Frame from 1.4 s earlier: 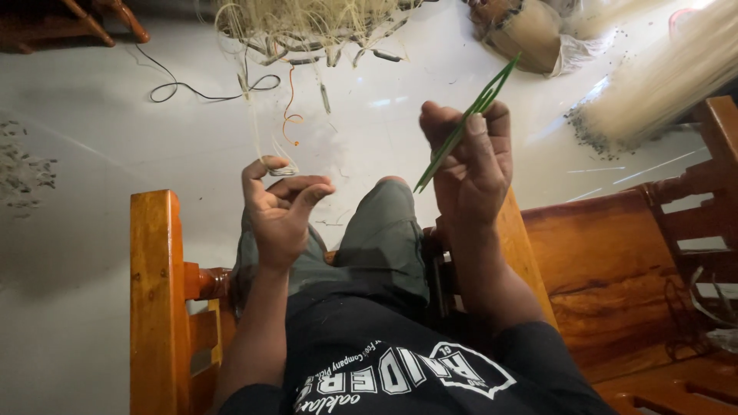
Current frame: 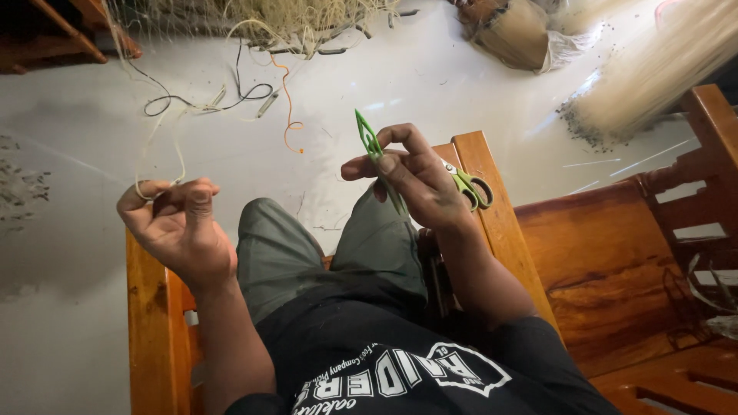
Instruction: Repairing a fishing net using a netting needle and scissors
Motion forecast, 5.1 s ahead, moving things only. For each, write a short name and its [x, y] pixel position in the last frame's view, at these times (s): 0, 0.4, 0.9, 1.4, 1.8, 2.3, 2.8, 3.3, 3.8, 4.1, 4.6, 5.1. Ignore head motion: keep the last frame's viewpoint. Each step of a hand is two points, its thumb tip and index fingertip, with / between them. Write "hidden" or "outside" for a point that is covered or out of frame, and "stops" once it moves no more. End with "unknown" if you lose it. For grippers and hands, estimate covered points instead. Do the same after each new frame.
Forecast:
green netting needle: [379, 159] [360, 173] [358, 171] [477, 172] [530, 170] [552, 170] [398, 189] [371, 210] [415, 189] [412, 195] [409, 195] [406, 171]
pale fishing net with weighted cord: [213, 101] [207, 107] [202, 110] [263, 112] [239, 115] [224, 113] [246, 118] [272, 116] [205, 122] [210, 126] [202, 115] [299, 91]
left hand: [198, 185]/[165, 192] [181, 186]/[150, 198] [193, 187]/[159, 196] [309, 193]/[285, 173] [283, 191]/[265, 174] [270, 189]/[249, 173] [314, 200]/[280, 179] [315, 208]/[300, 198] [210, 231]/[200, 219] [216, 232]/[189, 213] [163, 244]/[132, 209] [324, 179]/[286, 185]
right hand: [382, 159]/[382, 152] [366, 172]/[363, 169] [369, 177]/[356, 169] [480, 179]/[473, 161] [522, 177]/[526, 161] [581, 176]/[575, 155] [375, 207]/[376, 185] [349, 210]/[344, 204] [371, 195]/[375, 188] [368, 201]/[372, 194] [370, 201]/[372, 197] [367, 178]/[366, 176]

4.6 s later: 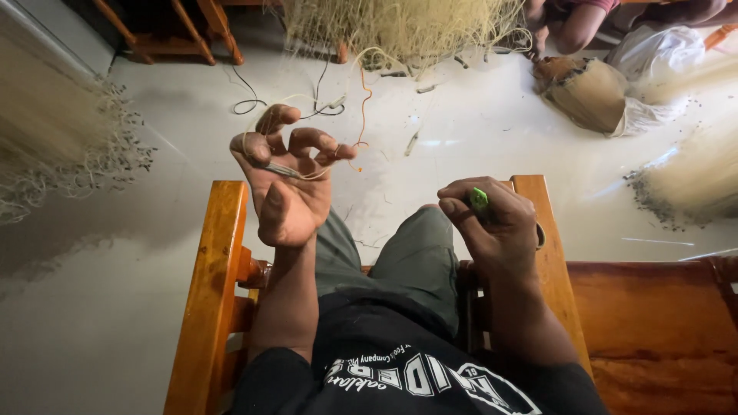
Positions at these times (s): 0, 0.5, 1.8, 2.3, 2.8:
green netting needle: [479, 201] [480, 180] [444, 175] [440, 180] [441, 182]
pale fishing net with weighted cord: [337, 98] [401, 99] [387, 120] [375, 118] [362, 118]
left hand: [282, 190]/[267, 159] [402, 176]/[370, 174] [394, 187]/[367, 210] [390, 190]/[362, 208] [380, 190]/[349, 196]
right hand: [442, 200]/[444, 197] [444, 179]/[443, 177] [411, 183]/[411, 188] stops

